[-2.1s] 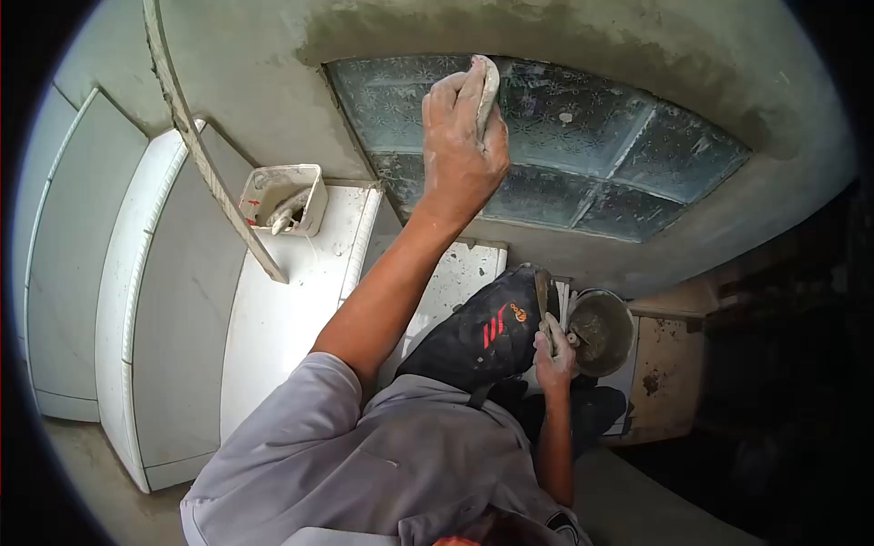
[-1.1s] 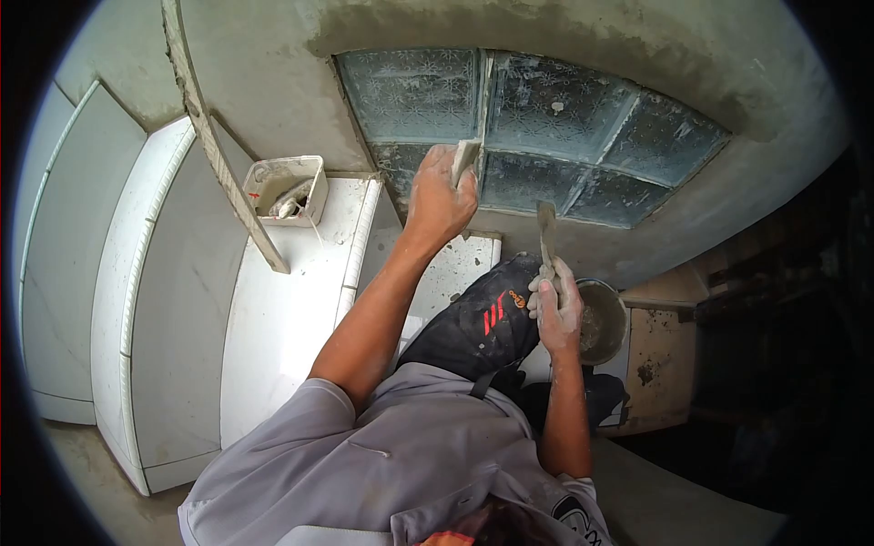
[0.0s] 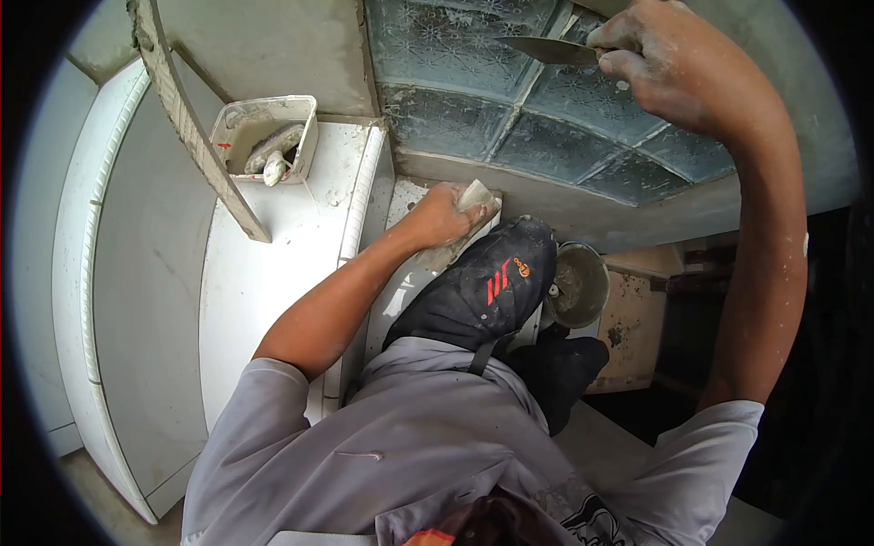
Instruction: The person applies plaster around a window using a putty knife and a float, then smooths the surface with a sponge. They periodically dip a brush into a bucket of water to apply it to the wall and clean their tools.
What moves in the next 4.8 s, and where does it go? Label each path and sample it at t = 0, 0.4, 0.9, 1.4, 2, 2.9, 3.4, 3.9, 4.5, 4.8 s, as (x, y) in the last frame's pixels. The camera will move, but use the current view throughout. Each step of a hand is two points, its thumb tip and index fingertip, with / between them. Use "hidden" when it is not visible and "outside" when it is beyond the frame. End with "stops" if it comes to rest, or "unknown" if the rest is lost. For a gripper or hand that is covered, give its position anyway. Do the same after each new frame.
rusty putty knife: (571, 53) (560, 100) (536, 179) (599, 86) (604, 86) (602, 79) (604, 79) (626, 90) (655, 117) (653, 117)
small white plastering float: (464, 221) (466, 221) (504, 245) (533, 138) (543, 142) (533, 133) (537, 135) (570, 148) (605, 171) (603, 175)
left hand: (489, 209)/(480, 212) (491, 191)/(483, 198) (537, 188)/(528, 192) (596, 96)/(572, 88) (603, 90)/(581, 78) (589, 93)/(572, 91) (596, 89)/(579, 89) (626, 103)/(609, 99) (648, 128)/(632, 130) (643, 122)/(630, 128)
right hand: (623, 88)/(631, 77) (599, 123)/(588, 103) (544, 239)/(569, 202) (567, 141)/(601, 108) (576, 135)/(610, 102) (563, 143)/(595, 108) (573, 138)/(604, 104) (600, 144)/(627, 115) (634, 168)/(657, 142) (635, 168)/(657, 140)

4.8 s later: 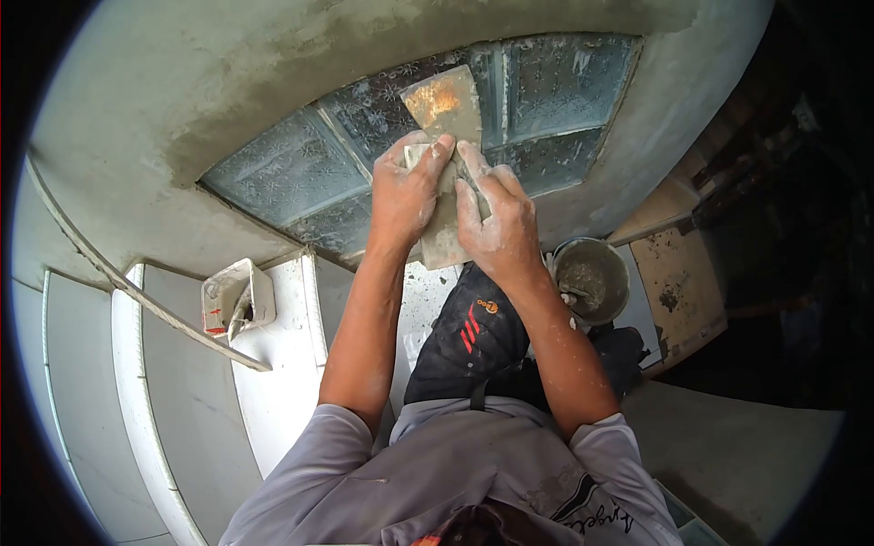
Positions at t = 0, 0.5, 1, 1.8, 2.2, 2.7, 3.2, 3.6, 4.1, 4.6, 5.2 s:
rusty putty knife: (451, 121) (444, 122) (472, 114) (481, 97) (477, 107) (470, 103) (474, 99) (472, 104) (485, 104) (497, 103) (542, 91)
small white plastering float: (441, 210) (439, 215) (459, 205) (468, 193) (465, 199) (457, 198) (461, 196) (459, 201) (469, 196) (486, 199) (512, 179)
left hand: (445, 135)/(445, 147) (441, 139)/(443, 152) (470, 128)/(469, 144) (477, 123)/(475, 143) (476, 126)/(473, 143) (467, 124)/(464, 140) (469, 118)/(469, 134) (466, 122)/(462, 138) (479, 119)/(476, 135) (492, 123)/(489, 141) (535, 108)/(525, 121)
right hand: (462, 183)/(464, 141) (463, 180)/(463, 139) (486, 177)/(491, 136) (498, 164)/(501, 121) (495, 173)/(497, 132) (488, 170)/(488, 128) (490, 169)/(493, 126) (489, 175)/(490, 129) (500, 171)/(503, 130) (519, 171)/(520, 128) (542, 154)/(554, 116)

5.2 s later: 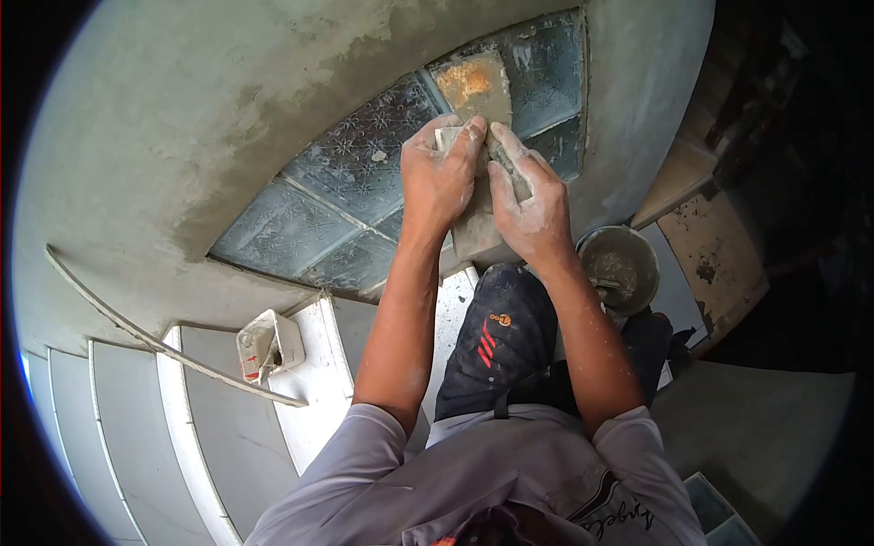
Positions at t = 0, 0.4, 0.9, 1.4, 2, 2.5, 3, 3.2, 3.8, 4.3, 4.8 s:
rusty putty knife: (481, 104) (479, 107) (488, 96) (495, 94) (496, 92) (492, 90) (493, 85) (499, 95) (543, 77) (537, 65) (559, 61)
small white plastering float: (472, 202) (472, 202) (485, 193) (498, 187) (498, 187) (493, 182) (496, 175) (499, 182) (541, 167) (537, 154) (557, 150)
left hand: (478, 124)/(475, 139) (477, 125)/(476, 140) (486, 115)/(483, 128) (496, 112)/(495, 131) (494, 113)/(493, 132) (492, 109)/(486, 126) (492, 106)/(487, 126) (498, 117)/(493, 136) (543, 97)/(541, 116) (536, 83)/(531, 99) (561, 79)/(555, 93)
right hand: (497, 169)/(499, 127) (497, 171)/(498, 130) (507, 156)/(508, 117) (523, 154)/(519, 114) (521, 157)/(518, 117) (514, 151)/(511, 113) (515, 144)/(515, 108) (521, 153)/(521, 115) (566, 136)/(563, 101) (555, 123)/(556, 85) (579, 120)/(579, 84)

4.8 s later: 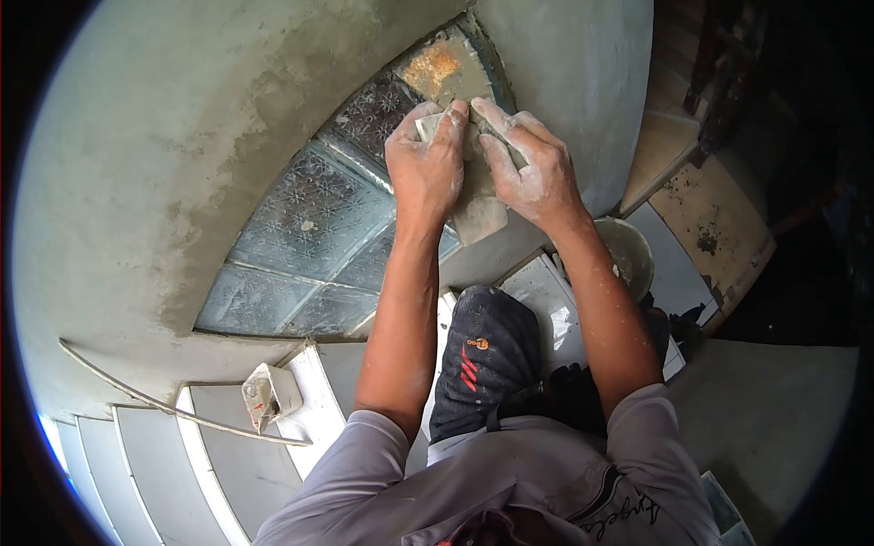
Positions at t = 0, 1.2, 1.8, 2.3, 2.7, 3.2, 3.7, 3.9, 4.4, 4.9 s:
rusty putty knife: (455, 83) (480, 86) (470, 78) (471, 81) (462, 78) (462, 81) (457, 85) (448, 92) (436, 106) (474, 319)
small white plastering float: (472, 184) (494, 181) (489, 180) (490, 185) (485, 184) (487, 183) (490, 186) (479, 194) (471, 206) (452, 347)
left hand: (460, 105)/(461, 120) (486, 108)/(486, 131) (475, 99)/(479, 114) (474, 103)/(481, 120) (470, 106)/(475, 125) (472, 106)/(477, 123) (466, 104)/(477, 122) (455, 117)/(463, 136) (446, 131)/(455, 147) (429, 283)/(457, 291)
right hand: (493, 143)/(482, 104) (517, 141)/(506, 103) (515, 136)/(500, 98) (513, 139)/(500, 100) (508, 142)/(493, 103) (512, 139)/(494, 101) (514, 136)/(493, 99) (504, 146)/(480, 110) (489, 159)/(468, 124) (513, 349)/(500, 339)

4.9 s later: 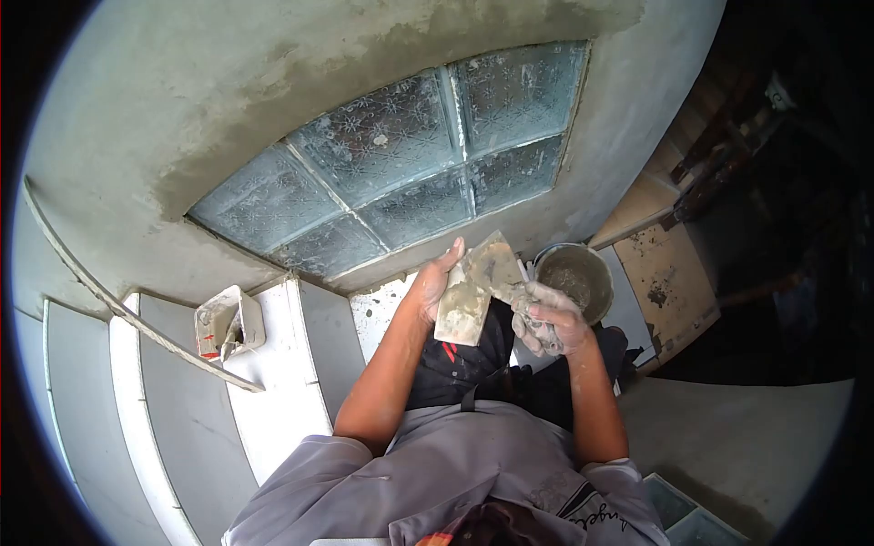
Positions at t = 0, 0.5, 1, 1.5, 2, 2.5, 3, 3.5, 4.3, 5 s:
rusty putty knife: (501, 276) (512, 292) (479, 245) (453, 257) (433, 270) (426, 267) (431, 263) (434, 264) (413, 278) (405, 287)
small white plastering float: (463, 303) (464, 310) (462, 318) (478, 328) (587, 145) (589, 68) (570, 69) (512, 77) (467, 97) (439, 101)
left hand: (459, 238)/(481, 252) (443, 254)/(472, 270) (465, 265)/(473, 264) (469, 262)/(481, 268) (430, 250)/(452, 262) (427, 251)/(443, 262) (436, 249)/(451, 262) (439, 248)/(452, 260) (421, 266)/(434, 274) (414, 274)/(427, 284)
right hand: (534, 308)/(518, 300) (518, 324)/(519, 297) (488, 298)/(498, 257) (486, 302)/(489, 281) (583, 123)/(595, 110) (578, 64)/(587, 48) (559, 69)/(564, 48) (501, 83)/(505, 59) (454, 115)/(457, 83) (430, 111)/(436, 76)

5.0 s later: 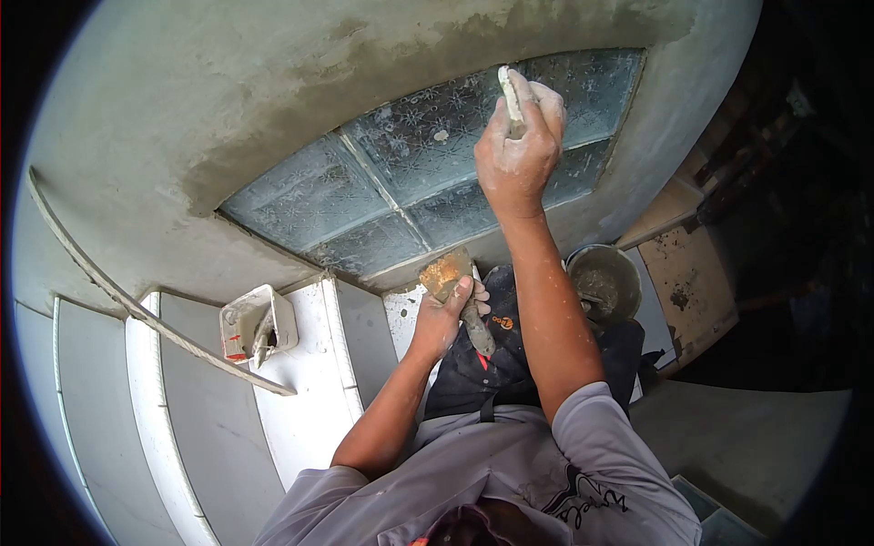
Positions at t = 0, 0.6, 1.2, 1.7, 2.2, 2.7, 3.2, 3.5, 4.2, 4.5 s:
rusty putty knife: (456, 289) (438, 286) (433, 289) (403, 225) (460, 167) (523, 251) (487, 244) (501, 300) (536, 279) (537, 278)
small white plastering float: (511, 100) (399, 140) (425, 159) (528, 278) (560, 283) (561, 303) (535, 301) (639, 267) (570, 287) (574, 287)
left hand: (468, 277)/(478, 287) (453, 277)/(461, 279) (441, 277)/(453, 286) (402, 199)/(422, 214) (464, 137)/(478, 152) (552, 245)/(545, 247) (514, 237)/(508, 232) (516, 283)/(520, 286) (541, 273)/(541, 281) (542, 272)/(544, 281)
right hand: (499, 109)/(509, 73) (398, 151)/(394, 107) (419, 177)/(410, 147) (519, 259)/(523, 242) (554, 266)/(557, 250) (561, 279)/(553, 262) (556, 290)/(532, 265) (650, 265)/(644, 251) (579, 281)/(577, 280) (582, 283)/(578, 281)

